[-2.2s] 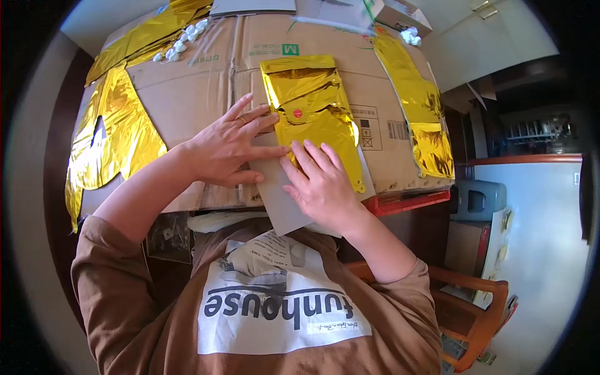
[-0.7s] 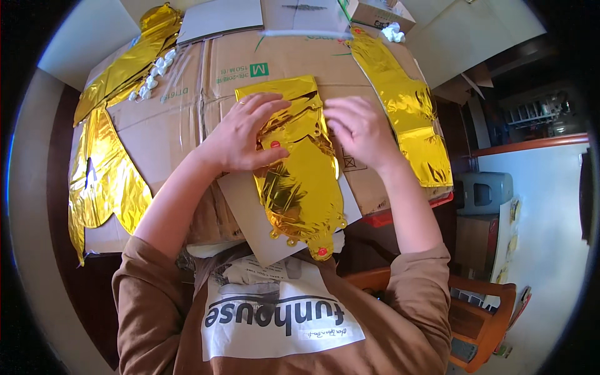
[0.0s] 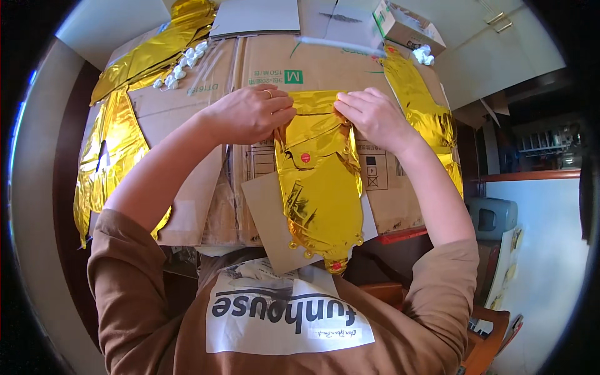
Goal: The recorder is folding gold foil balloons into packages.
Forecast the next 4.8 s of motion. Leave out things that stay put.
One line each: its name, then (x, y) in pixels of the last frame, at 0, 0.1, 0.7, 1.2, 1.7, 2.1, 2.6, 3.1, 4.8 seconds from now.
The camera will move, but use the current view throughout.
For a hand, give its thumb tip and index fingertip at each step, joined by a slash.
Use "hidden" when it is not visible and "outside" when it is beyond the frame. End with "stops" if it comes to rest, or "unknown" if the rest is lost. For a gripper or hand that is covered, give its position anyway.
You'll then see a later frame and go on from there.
long gold foil balloon with red stickers: (320, 173) (320, 174) (319, 175) (318, 167) (320, 179) (318, 177) (315, 174) (312, 174) (304, 156)
left hand: (277, 121)/(288, 110) (277, 122)/(285, 112) (279, 108)/(293, 96) (291, 88)/(285, 83) (277, 125)/(303, 91) (286, 109)/(299, 89) (291, 96)/(297, 85) (296, 97)/(298, 87) (291, 70)/(280, 66)
right hand: (352, 113)/(342, 104) (353, 113)/(342, 104) (359, 108)/(345, 97) (360, 140)/(358, 129) (335, 130)/(335, 122) (346, 127)/(342, 115) (354, 164)/(349, 147) (347, 145)/(341, 129) (311, 134)/(305, 117)

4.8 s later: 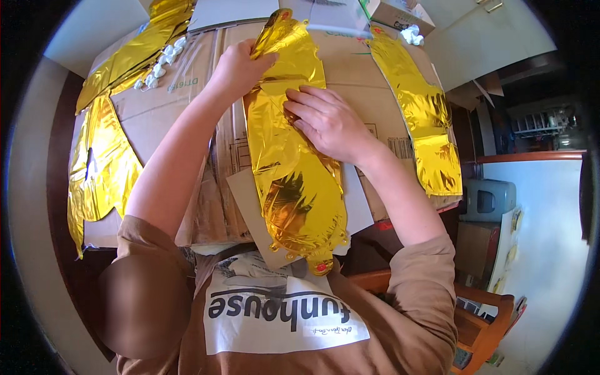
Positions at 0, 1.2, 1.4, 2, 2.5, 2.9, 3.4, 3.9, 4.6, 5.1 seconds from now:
long gold foil balloon with red stickers: (292, 145) (289, 145) (287, 146) (285, 146) (287, 142) (291, 139) (296, 139) (289, 143) (293, 166) (298, 167)
left hand: (272, 57)/(261, 54) (267, 65)/(260, 52) (267, 66)/(258, 52) (267, 65)/(260, 52) (272, 62)/(270, 47) (278, 66)/(274, 49) (275, 84)/(278, 62) (265, 82)/(272, 74) (264, 87)/(274, 78) (257, 93)/(277, 73)
right hand: (297, 122)/(290, 104) (332, 164)/(328, 136) (333, 184)/(328, 155) (337, 201)/(327, 182) (322, 92)/(317, 89) (318, 81)/(314, 83) (326, 84)/(319, 83) (329, 95)/(322, 87) (344, 85)/(326, 75) (344, 85)/(330, 82)

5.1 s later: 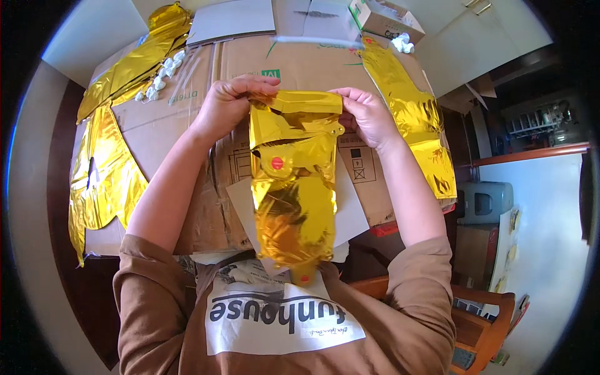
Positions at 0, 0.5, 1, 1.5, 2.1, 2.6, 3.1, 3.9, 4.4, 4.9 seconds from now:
long gold foil balloon with red stickers: (295, 176) (304, 177) (296, 179) (295, 180) (297, 183) (296, 185) (296, 188) (293, 199) (292, 213) (293, 221)
left hand: (254, 106)/(273, 87) (275, 109)/(278, 85) (271, 110)/(282, 86) (271, 111)/(281, 86) (300, 148)/(302, 99) (299, 156)/(299, 106) (309, 146)/(322, 105) (313, 172)/(322, 152) (307, 191)/(314, 171) (250, 251)/(269, 223)
right hand: (338, 96)/(324, 94) (341, 95)/(325, 94) (338, 98)/(324, 96) (331, 94)/(327, 101) (330, 99)/(330, 105) (313, 134)/(321, 97) (336, 178)/(342, 138) (320, 257)/(321, 212) (331, 248)/(324, 234) (335, 249)/(325, 239)

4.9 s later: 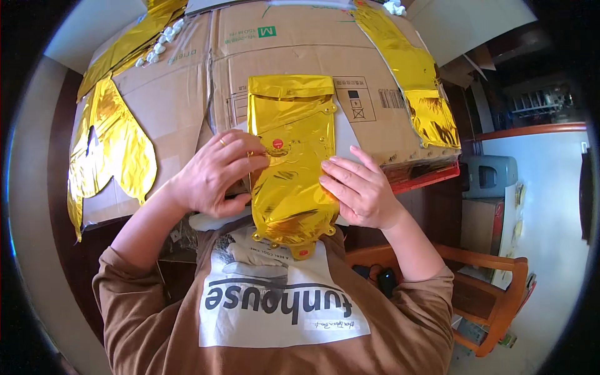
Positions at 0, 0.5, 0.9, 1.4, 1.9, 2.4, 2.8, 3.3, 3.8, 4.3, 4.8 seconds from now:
long gold foil balloon with red stickers: (292, 159) (296, 160) (294, 119) (290, 115) stops
left hand: (247, 192)/(267, 159) (247, 194)/(264, 162) (261, 155)/(245, 157) (260, 145)/(239, 152) (251, 150)/(238, 150) (261, 149)/(253, 137) (301, 174)/(316, 144) (303, 178)/(317, 141) (303, 179)/(316, 142) (303, 180)/(315, 142) (309, 151)/(330, 134)
right hand: (339, 192)/(327, 180) (338, 173)/(332, 163) (334, 135)/(335, 135) (329, 146)/(333, 114) (331, 142)/(337, 109) (331, 142)/(336, 109) (333, 143)/(342, 113) (341, 153)/(349, 137) (339, 153)/(345, 146) (311, 185)/(318, 156) (312, 185)/(315, 157)

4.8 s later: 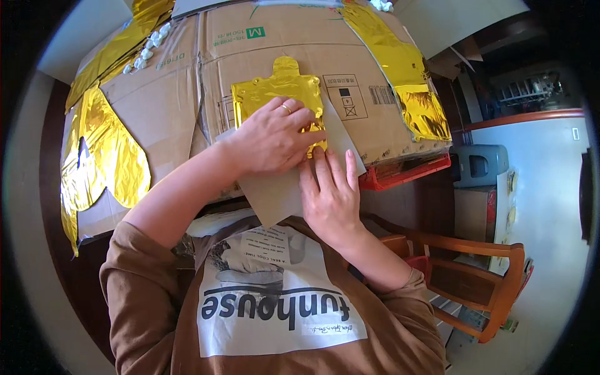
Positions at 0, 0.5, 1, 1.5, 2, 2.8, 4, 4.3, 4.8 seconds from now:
long gold foil balloon with red stickers: (279, 114) (279, 118) (278, 117) (278, 117) (277, 112) (290, 123) (301, 154) (301, 152) (294, 156)
left hand: (302, 151)/(322, 133) (275, 145)/(292, 128) (240, 155)/(249, 140) (253, 162)/(255, 150) (247, 156)/(254, 136) (254, 129)/(259, 123) (278, 185)/(271, 142) (282, 190)/(272, 144) (281, 196)/(271, 146)
right hand: (307, 184)/(309, 156) (310, 181)/(306, 155) (314, 177)/(307, 156) (312, 162)/(307, 149) (304, 153)/(304, 146) (336, 124)/(331, 118) (312, 126)/(317, 132) (315, 124)/(320, 127) (296, 145)/(294, 101)

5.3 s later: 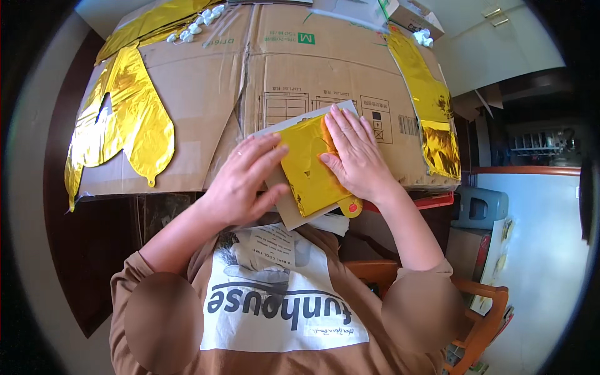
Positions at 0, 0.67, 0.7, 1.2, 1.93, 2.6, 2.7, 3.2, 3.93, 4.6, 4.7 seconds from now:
long gold foil balloon with red stickers: (317, 164) (310, 167) (310, 168) (311, 159) (317, 139) (322, 140) (324, 139) (318, 140) (326, 140) (319, 139) (319, 139)
grey cardboard backing sheet: (315, 164) (310, 167) (310, 168) (310, 160) (317, 138) (324, 137) (328, 136) (325, 137) (332, 138) (319, 139) (319, 138)
left hand: (281, 189)/(284, 144) (300, 186)/(285, 129) (299, 187)/(283, 129) (290, 175)/(286, 115) unknown
right hand: (322, 156)/(330, 116) (317, 157)/(324, 117) (317, 157)/(325, 118) (329, 149)/(338, 107) (327, 133)/(348, 95) (377, 134)/(379, 109) (378, 150)/(381, 130) (349, 183)/(362, 168) (359, 156)/(361, 136) (349, 132)/(350, 110) (348, 132)/(350, 110)

